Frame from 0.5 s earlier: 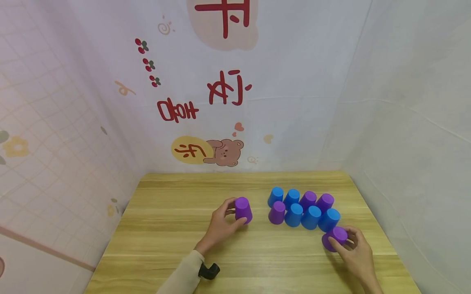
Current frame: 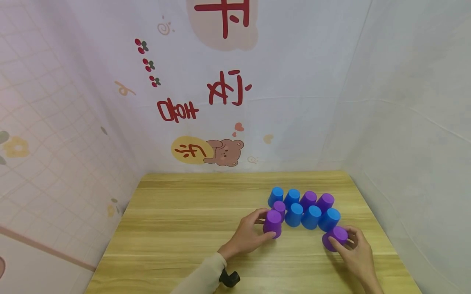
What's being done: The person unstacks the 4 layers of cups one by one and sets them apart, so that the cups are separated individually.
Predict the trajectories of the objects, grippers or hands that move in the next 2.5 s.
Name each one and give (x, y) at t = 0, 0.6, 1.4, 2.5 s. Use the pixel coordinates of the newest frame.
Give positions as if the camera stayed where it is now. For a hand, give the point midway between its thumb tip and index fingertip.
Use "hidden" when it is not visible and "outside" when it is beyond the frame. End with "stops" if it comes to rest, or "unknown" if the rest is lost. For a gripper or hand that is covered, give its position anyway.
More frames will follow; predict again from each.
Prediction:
purple plastic cup: (273, 223) (302, 234) (314, 233) (317, 234)
left hand: (275, 224) (304, 236) (317, 234) (319, 235)

